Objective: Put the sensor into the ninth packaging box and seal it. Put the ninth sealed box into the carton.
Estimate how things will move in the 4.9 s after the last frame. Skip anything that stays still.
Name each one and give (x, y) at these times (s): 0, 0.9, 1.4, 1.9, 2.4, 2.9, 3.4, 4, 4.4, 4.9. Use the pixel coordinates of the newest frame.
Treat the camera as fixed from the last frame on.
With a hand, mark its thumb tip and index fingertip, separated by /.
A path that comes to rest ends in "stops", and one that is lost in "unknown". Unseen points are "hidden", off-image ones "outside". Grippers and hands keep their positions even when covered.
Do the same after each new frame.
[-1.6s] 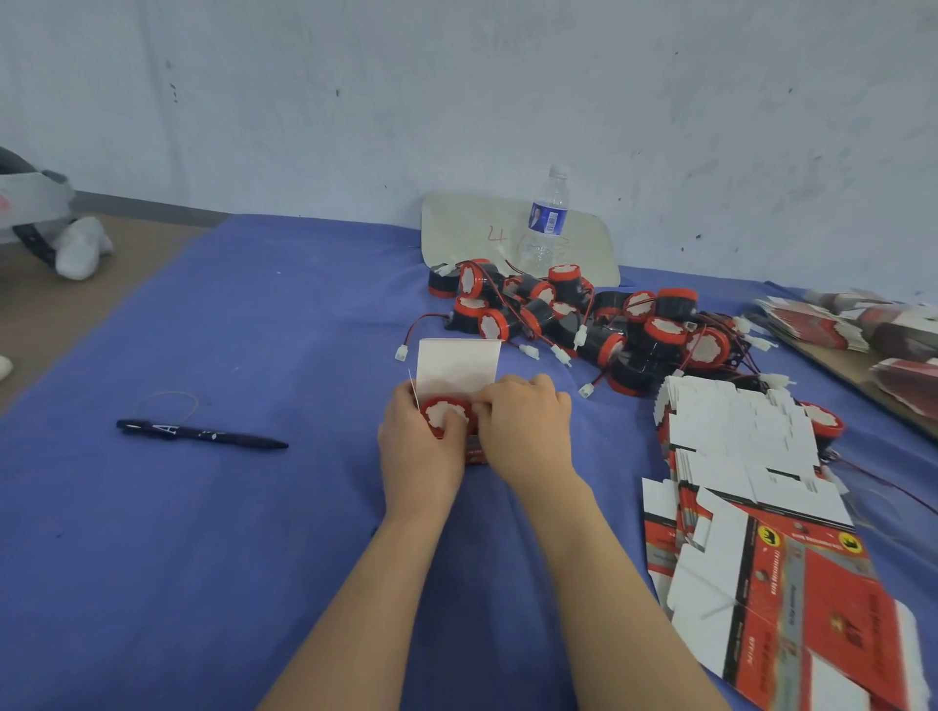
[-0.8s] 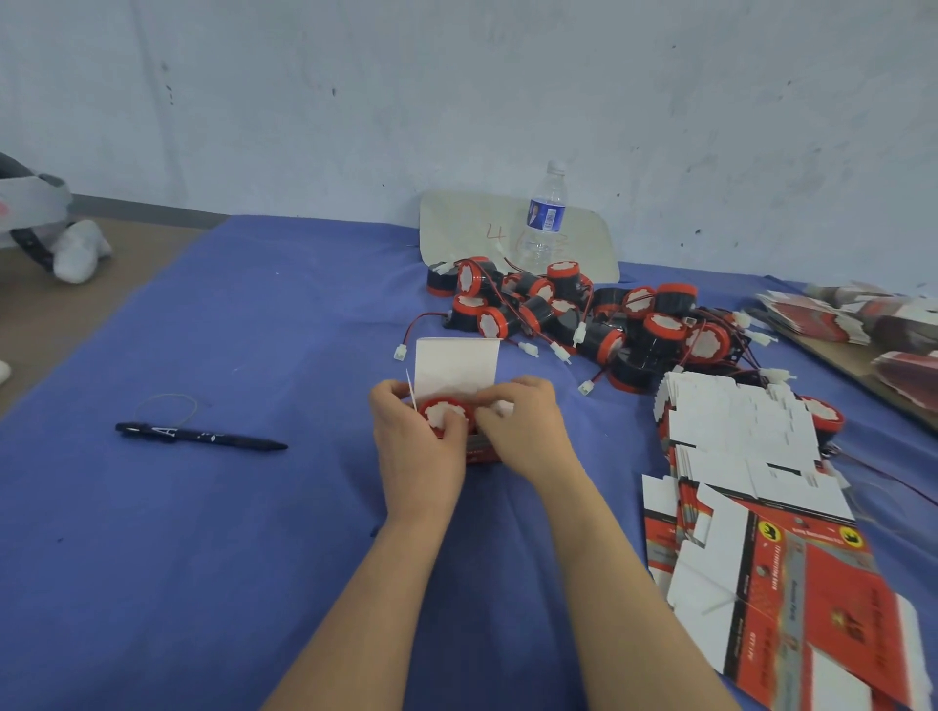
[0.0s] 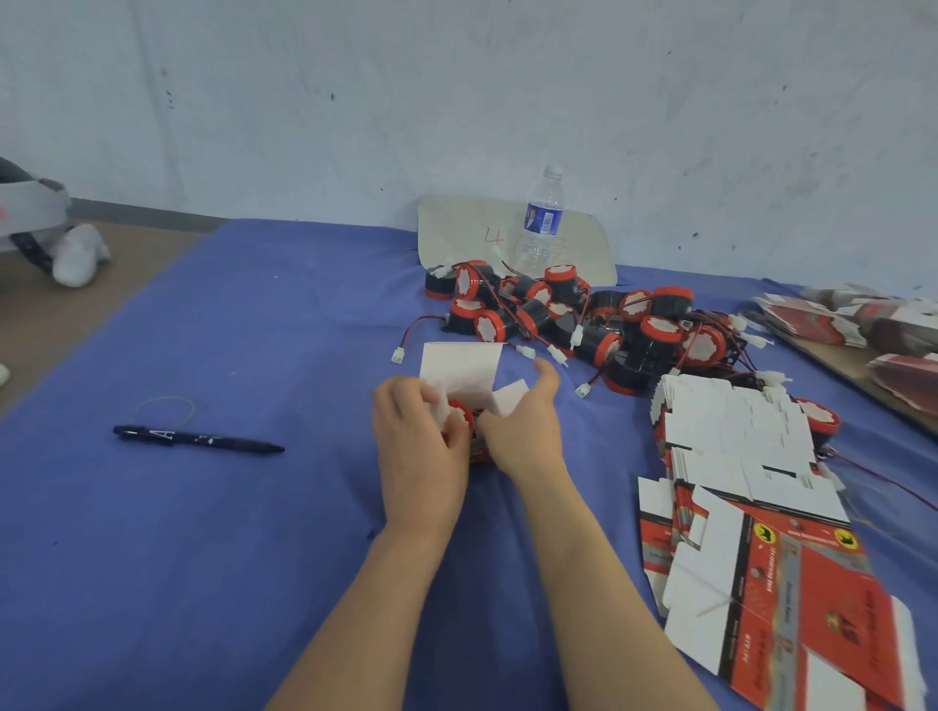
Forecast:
red and white packaging box: (465, 409) (467, 439) (468, 440) (469, 443) (465, 429) (545, 378) hidden hidden hidden hidden
round red and black wired sensor: (816, 421) (816, 421) (816, 421) (816, 421) (816, 421) (816, 421) (816, 421) (816, 421) (803, 413) (920, 288)
left hand: (453, 412)/(433, 396) (421, 414)/(440, 399) (448, 418)/(462, 397) (435, 406)/(465, 400) (435, 418)/(403, 373) (509, 349)/(493, 323) unknown
right hand: (486, 414)/(531, 360) (484, 418)/(504, 387) (477, 427)/(462, 397) (478, 413)/(450, 395) (488, 419)/(515, 383) (587, 376)/(608, 329) unknown

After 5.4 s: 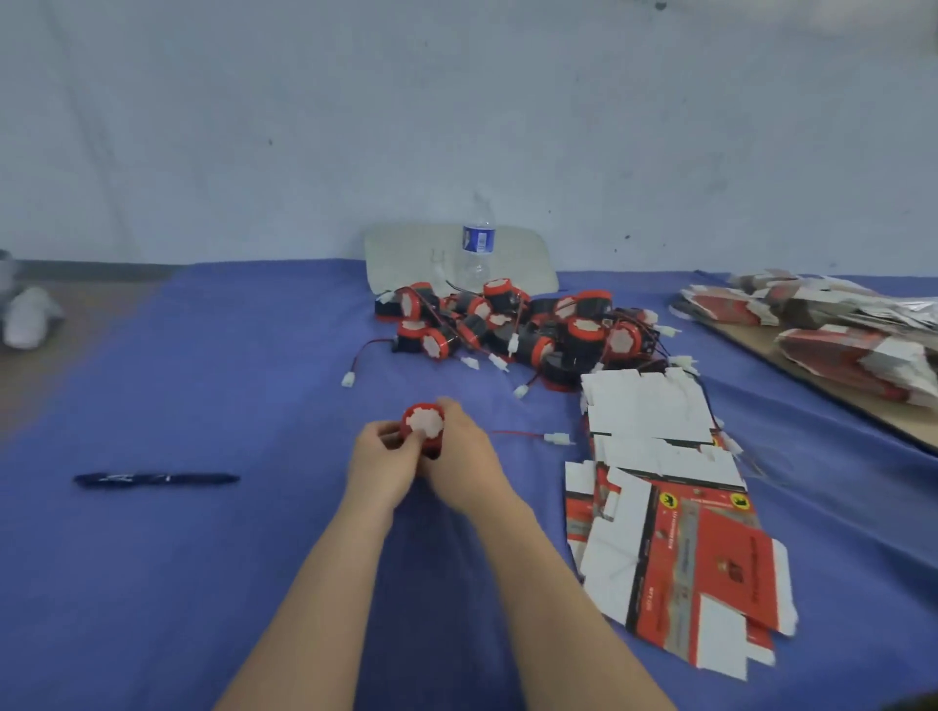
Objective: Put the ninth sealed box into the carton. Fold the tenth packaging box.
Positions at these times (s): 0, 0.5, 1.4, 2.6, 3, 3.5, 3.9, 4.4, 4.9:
red and white packaging box: (683, 564) (667, 569) (463, 409) (393, 378) (395, 410) (398, 417) (396, 424) (404, 434) (400, 438)
left hand: (420, 427)/(409, 425) (515, 427)/(457, 394) (445, 377)/(456, 379) (417, 389)/(393, 374) (382, 365)/(383, 366) (380, 375)/(366, 373) (357, 399)/(350, 353) (378, 379)/(395, 390) (356, 382)/(377, 389)
right hand: (413, 452)/(434, 403) (611, 515)/(666, 479) (501, 391)/(473, 399) (426, 379)/(419, 359) (418, 381)/(432, 343) (421, 384)/(410, 369) (430, 392)/(426, 343) (450, 376)/(423, 413) (416, 386)/(407, 362)

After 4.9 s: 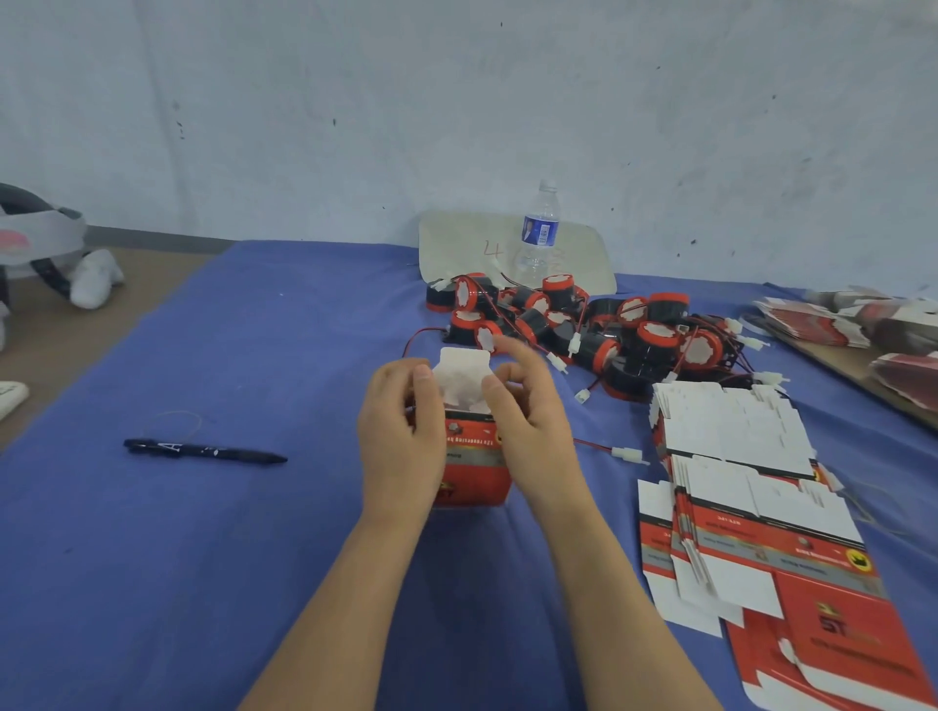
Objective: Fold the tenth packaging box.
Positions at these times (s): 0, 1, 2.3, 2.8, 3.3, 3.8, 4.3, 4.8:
red and white packaging box: (471, 434) (499, 473) (505, 398) (459, 383) (439, 392) (481, 367) (523, 382) (474, 379)
left hand: (420, 368)/(443, 377) (455, 376)/(473, 371) (488, 391)/(462, 335) (417, 358)/(429, 348) (353, 356)/(412, 357) (436, 349)/(457, 349) (509, 398)/(507, 359) (470, 357)/(462, 344)
right hand: (485, 378)/(477, 351) (481, 435)/(471, 415) (592, 343)/(498, 373) (520, 358)/(481, 405) (508, 389)/(475, 375) (487, 390)/(514, 368) (503, 397)/(518, 408) (459, 392)/(454, 410)

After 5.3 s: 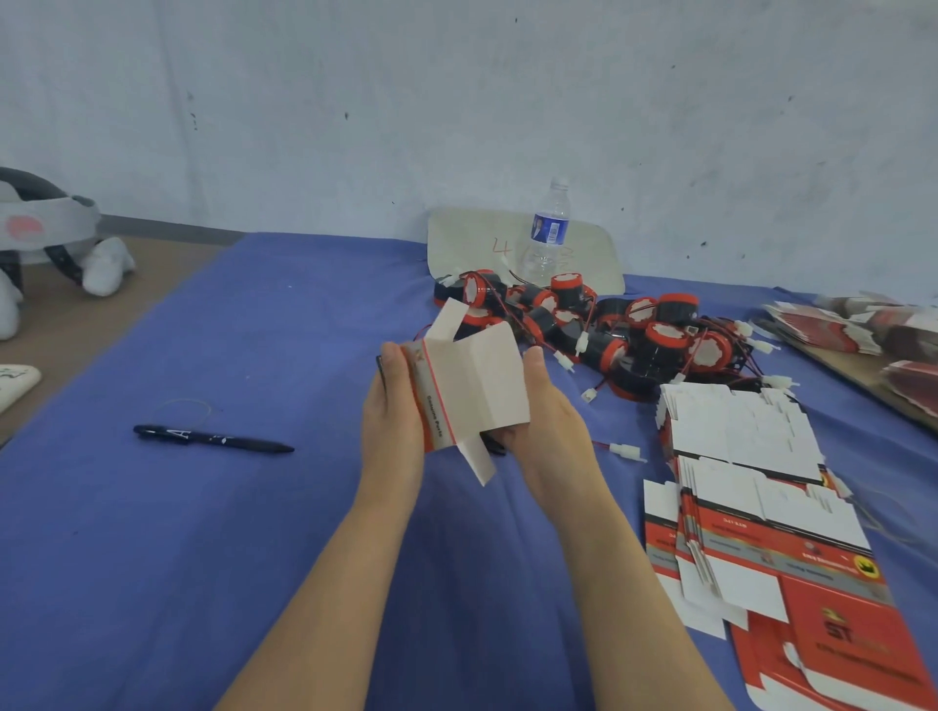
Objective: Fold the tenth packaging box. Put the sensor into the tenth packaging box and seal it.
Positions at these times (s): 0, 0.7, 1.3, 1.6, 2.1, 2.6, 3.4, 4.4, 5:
round red and black wired sensor: (495, 446) (495, 446) (495, 446) (495, 446) (566, 375) (478, 409) (469, 423) (467, 430) (467, 431)
red and white packaging box: (457, 388) (459, 391) (445, 370) (353, 368) (456, 384) (458, 411) (473, 416) (482, 418) (480, 420)
left hand: (383, 336)/(436, 344) (394, 340)/(445, 357) (373, 341)/(435, 329) (308, 347)/(341, 351) (475, 417)/(448, 398) (491, 457)/(472, 420) (480, 405)/(487, 414) (484, 422)/(462, 420) (483, 420)/(471, 418)
right hand: (522, 348)/(482, 389) (514, 359)/(507, 370) (557, 361)/(539, 377) (472, 411)/(508, 370) (535, 383)/(591, 343) (456, 406)/(485, 368) (491, 393)/(491, 421) (522, 398)/(499, 392) (494, 405)/(494, 412)

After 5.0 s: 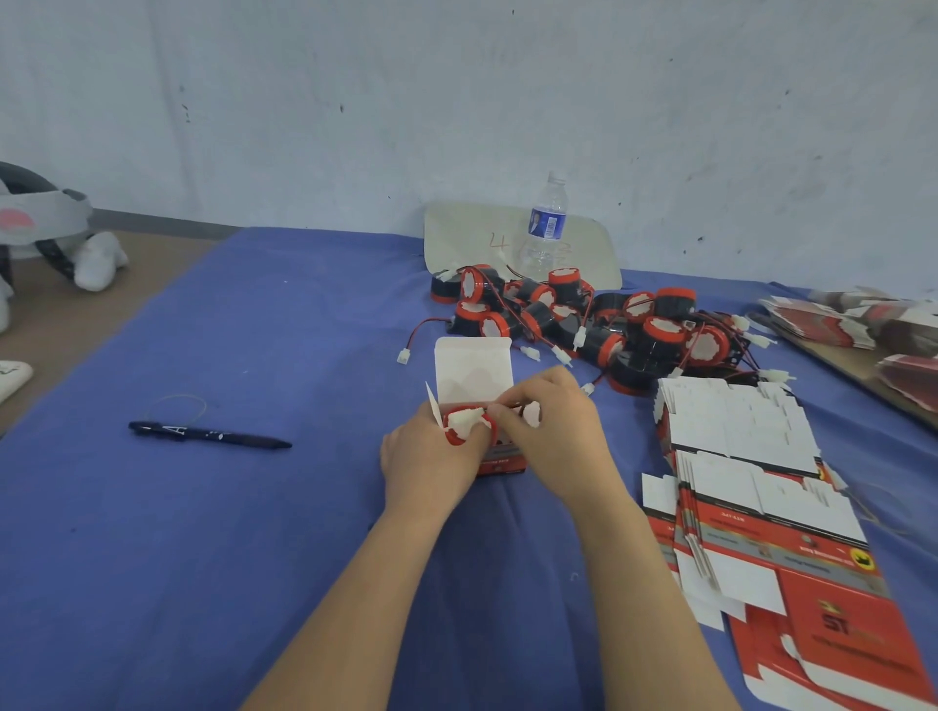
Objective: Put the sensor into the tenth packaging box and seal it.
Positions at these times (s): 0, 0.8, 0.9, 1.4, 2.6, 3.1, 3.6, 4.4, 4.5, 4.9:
round red and black wired sensor: (467, 425) (470, 428) (470, 428) (475, 428) (476, 427) (500, 431) hidden hidden hidden hidden
red and white packaging box: (479, 415) (484, 414) (484, 416) (489, 414) (485, 414) (491, 417) (488, 425) (497, 440) stops
left hand: (482, 415)/(469, 413) (482, 418)/(460, 412) (482, 415)/(457, 412) (488, 419)/(468, 420) (491, 421)/(448, 391) (484, 413)/(495, 404) (473, 415)/(452, 380) (491, 441)/(501, 401) (491, 431)/(501, 399) (464, 430)/(503, 401)
right hand: (493, 399)/(493, 406) (517, 393)/(531, 384) (518, 392)/(537, 390) (536, 404)/(545, 405) (520, 412)/(518, 419) (526, 417)/(521, 400) (517, 401)/(513, 422) (498, 434)/(489, 395) (498, 428)/(490, 400) (510, 416)/(493, 405)

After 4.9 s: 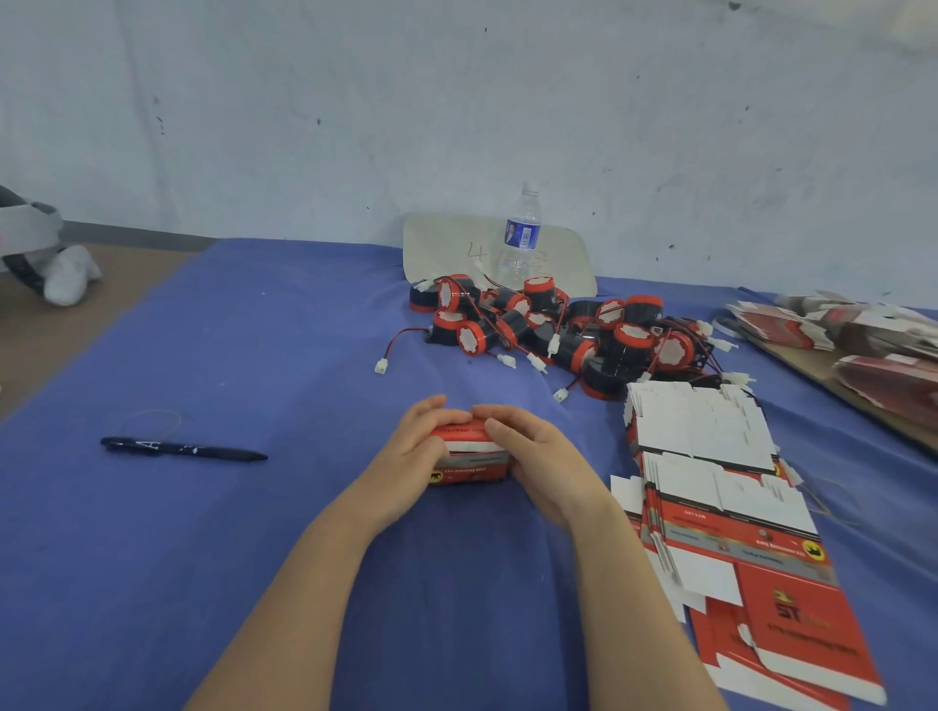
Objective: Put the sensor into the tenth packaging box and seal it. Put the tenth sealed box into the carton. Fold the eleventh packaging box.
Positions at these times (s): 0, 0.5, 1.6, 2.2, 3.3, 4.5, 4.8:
red and white packaging box: (743, 544) (743, 544) (743, 544) (734, 543) (467, 387) (451, 433) (454, 438)
left hand: (439, 437)/(476, 408) (441, 430)/(406, 382) outside (693, 503)/(698, 493) (477, 345)/(446, 326) (407, 386)/(422, 374) (426, 379)/(452, 379)
right hand: (484, 423)/(467, 412) (485, 430)/(492, 399) unknown

